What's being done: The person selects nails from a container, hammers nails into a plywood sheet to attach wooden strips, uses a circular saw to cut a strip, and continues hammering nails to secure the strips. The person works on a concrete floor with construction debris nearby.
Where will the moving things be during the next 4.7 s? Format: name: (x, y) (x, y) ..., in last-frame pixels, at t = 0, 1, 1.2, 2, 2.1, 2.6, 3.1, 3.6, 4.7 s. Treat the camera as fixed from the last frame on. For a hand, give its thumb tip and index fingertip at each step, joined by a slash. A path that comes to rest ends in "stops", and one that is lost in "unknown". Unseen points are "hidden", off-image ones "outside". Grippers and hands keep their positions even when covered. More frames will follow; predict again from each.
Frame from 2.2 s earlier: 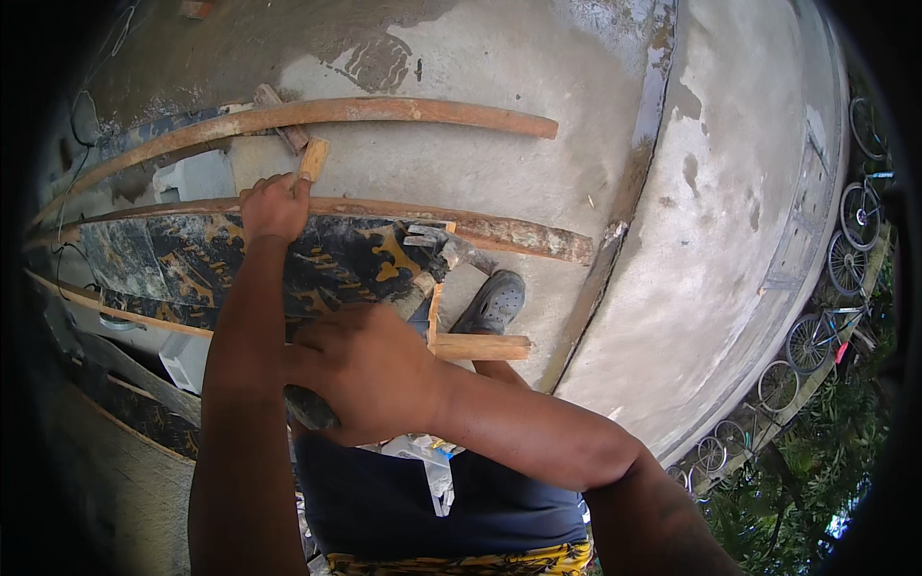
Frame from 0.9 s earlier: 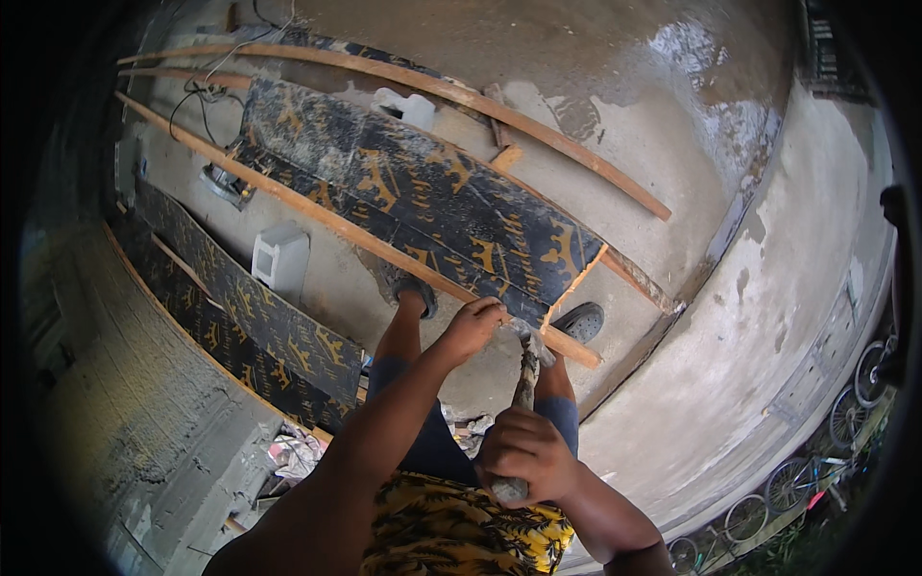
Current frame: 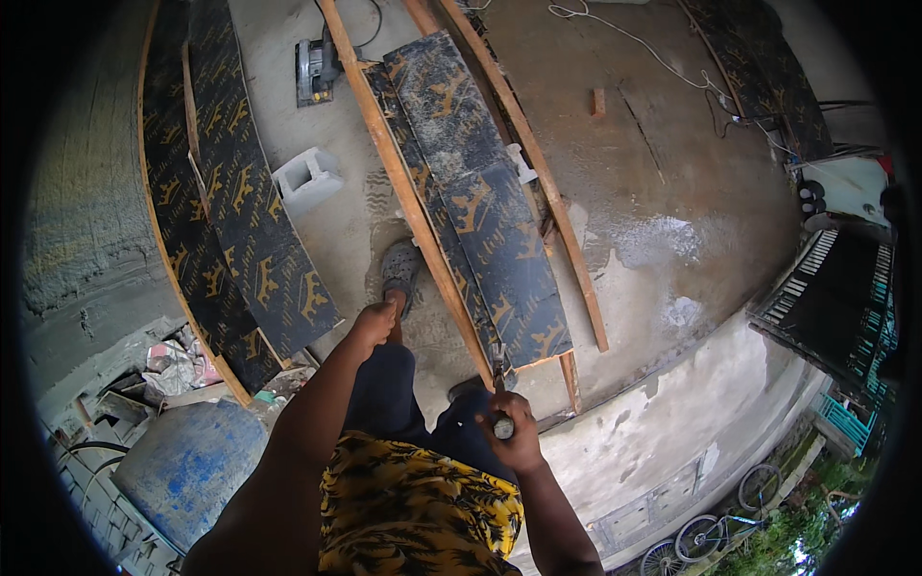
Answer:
claw hammer: (500, 383) (549, 368) (547, 363) (549, 360) (529, 352) (555, 493) (538, 557) (492, 558) outside
short black plywood panel with gold print: (483, 202) (462, 203) (468, 192) (446, 210) (431, 207) (402, 320) (524, 366) (566, 397) (547, 484)
left hand: (404, 305)/(403, 322) (444, 403)/(430, 406) (443, 395)/(431, 399) (479, 263)/(448, 277) (449, 250)/(426, 266) (409, 344)/(395, 365) (543, 429)/(519, 431) (576, 458)/(560, 446) (567, 503)/(564, 488)
right hand: (492, 412)/(503, 406) (550, 322)/(569, 308) (549, 320)/(567, 309) (480, 365)/(484, 352) (458, 362)/(465, 348) (522, 485)/(535, 486) (517, 546)/(533, 533) (474, 550)/(490, 543) (508, 568)/(507, 572)

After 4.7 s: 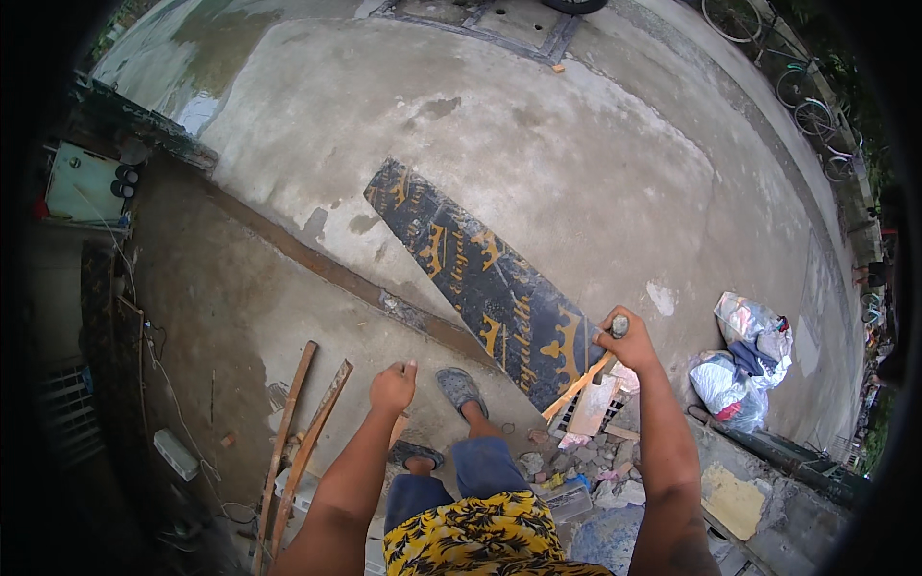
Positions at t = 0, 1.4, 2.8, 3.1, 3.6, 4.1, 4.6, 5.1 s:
claw hammer: (618, 328) (380, 566) (368, 573) stops
short black plywood panel with gold print: (483, 281) (523, 305) stops
left hand: (414, 363)/(404, 373) (445, 526)/(453, 523) outside outside outside outside outside outside
right hand: (598, 335)/(609, 328) (407, 561)/(390, 556) (370, 562)/(363, 558) (367, 556)/(361, 552) outside/(434, 575) outside outside outside

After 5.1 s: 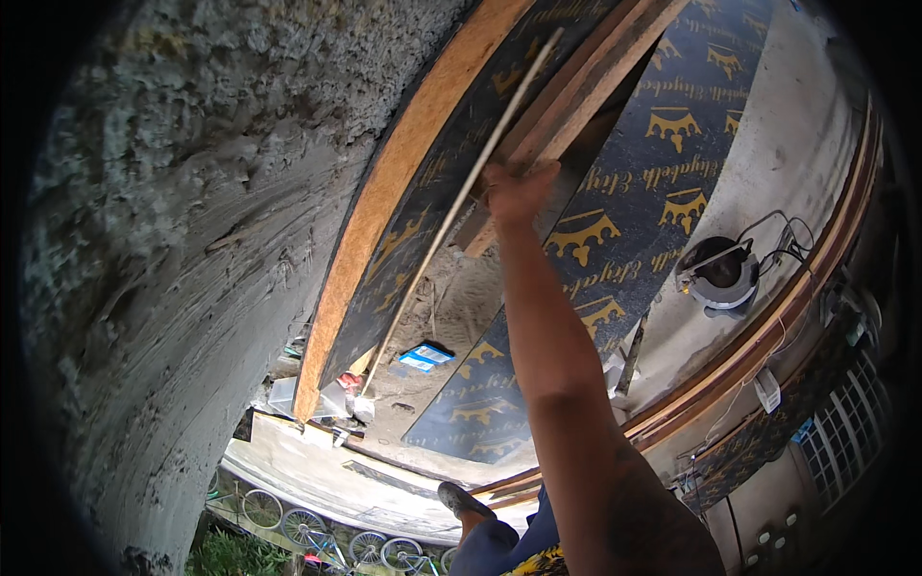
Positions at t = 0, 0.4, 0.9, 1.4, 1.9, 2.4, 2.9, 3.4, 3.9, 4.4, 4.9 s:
reddish-brown wooden batten: (565, 94) (647, 197) (541, 412) (507, 435) (523, 517) (443, 525) (414, 498) (409, 492) stops
pale brown wooden batten: (594, 98) (642, 198) (548, 392) (521, 424) (538, 510) (452, 510) (421, 488) (435, 478) stops
left hand: (337, 486)/(289, 464) (228, 527)/(160, 515) (495, 482)/(479, 450) (480, 548)/(477, 523) outside/(491, 565) outside/(435, 566) (493, 575)/(507, 567) (465, 559)/(469, 552) (427, 542)/(420, 532) (456, 519)/(447, 501) (577, 394)/(598, 377)
right hand: (483, 169)/(542, 163) (506, 410)/(529, 312) (443, 569)/(462, 523) (546, 460)/(523, 444) (491, 526)/(482, 514) (384, 544)/(391, 523) (371, 534)/(376, 515) (397, 520)/(393, 506) (385, 514)/(380, 511) (431, 534)/(432, 529) (399, 551)/(397, 549)

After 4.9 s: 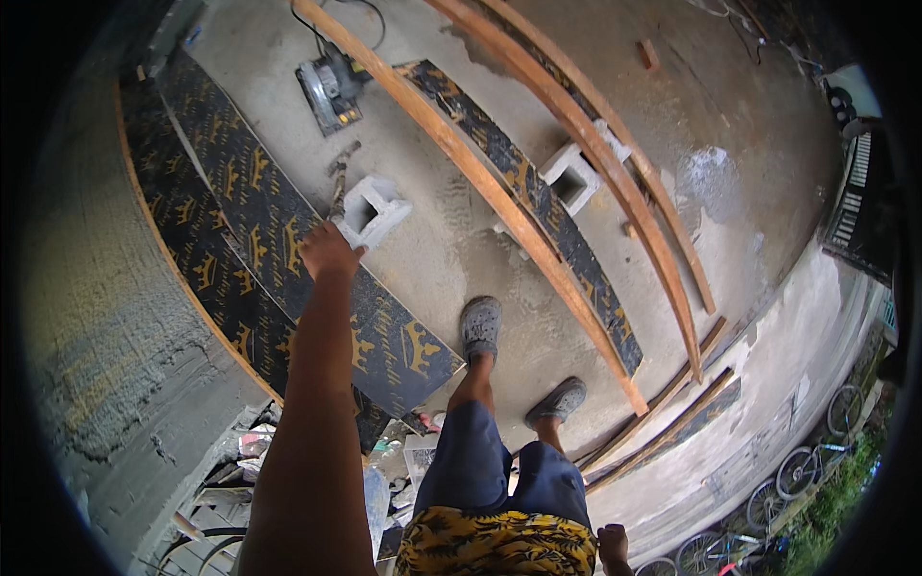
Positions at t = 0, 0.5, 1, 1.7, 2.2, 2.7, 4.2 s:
claw hammer: (340, 184) (342, 187) (334, 180) (532, 421) (666, 552) (683, 542) (713, 431)
reddish-brown wooden batten: (666, 429) (666, 429) (666, 429) (666, 429) (666, 429) (666, 429) (633, 445)
left hand: (362, 249)/(326, 235) (335, 230)/(314, 224) (308, 179)/(293, 180) (533, 457)/(490, 452) outside/(661, 564) (670, 520)/(656, 515) (639, 444)/(628, 443)
right hand: (599, 530)/(603, 529) (555, 556)/(560, 550) (522, 549)/(522, 541) (565, 539)/(566, 532) (666, 529)/(662, 527) (678, 538)/(680, 534) (717, 423)/(720, 418)

